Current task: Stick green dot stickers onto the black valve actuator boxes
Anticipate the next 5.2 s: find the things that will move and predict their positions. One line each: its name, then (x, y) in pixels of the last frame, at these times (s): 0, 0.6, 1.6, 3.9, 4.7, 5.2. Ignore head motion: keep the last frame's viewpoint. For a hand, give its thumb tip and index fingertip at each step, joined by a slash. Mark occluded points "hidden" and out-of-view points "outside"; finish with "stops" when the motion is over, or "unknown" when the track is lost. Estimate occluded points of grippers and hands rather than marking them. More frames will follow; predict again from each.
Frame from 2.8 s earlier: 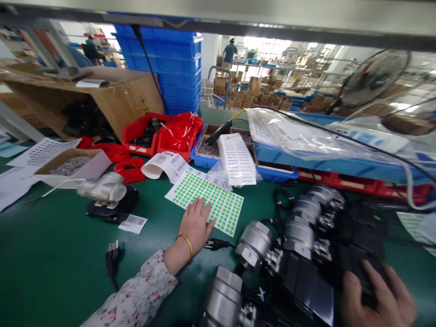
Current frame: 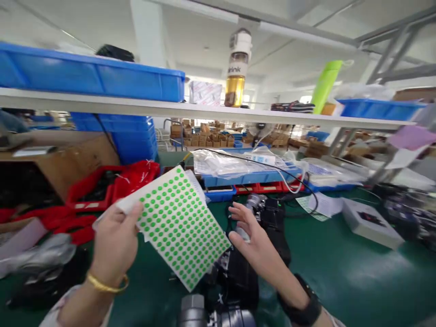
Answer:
sheet of green dot stickers: hidden (199, 230) (186, 200) hidden hidden (196, 221)
right hand: (230, 233)/(232, 209) (218, 210)/(224, 214) (188, 204)/(185, 203) (276, 211)/(277, 214) (276, 216)/(278, 217) (273, 212)/(273, 215)

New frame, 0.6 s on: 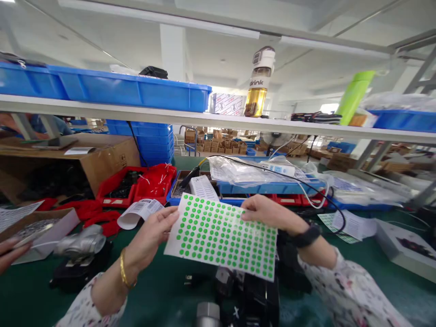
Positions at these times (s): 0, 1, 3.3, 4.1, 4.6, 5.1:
sheet of green dot stickers: (223, 236) (207, 205) hidden hidden (215, 227) (216, 226)
left hand: (185, 213)/(189, 211) (203, 235)/(204, 230) unknown
right hand: (242, 219)/(247, 223) (211, 210)/(208, 208) (300, 227)/(301, 231) (299, 234)/(301, 234) (296, 229)/(296, 232) (207, 243)/(202, 243)

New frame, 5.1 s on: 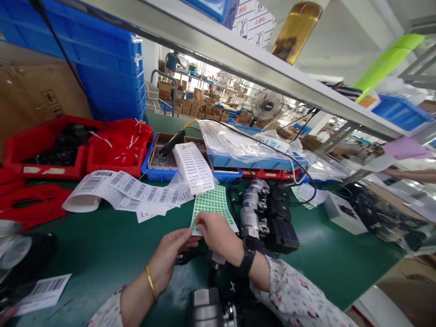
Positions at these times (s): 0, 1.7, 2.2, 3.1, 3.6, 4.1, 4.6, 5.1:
right hand: (201, 226)/(195, 227) (296, 230)/(294, 230) (294, 231)/(294, 232) (295, 226)/(291, 230) (194, 230)/(197, 231) (228, 236)/(227, 243) (276, 256)/(275, 263) (273, 257)/(274, 265)

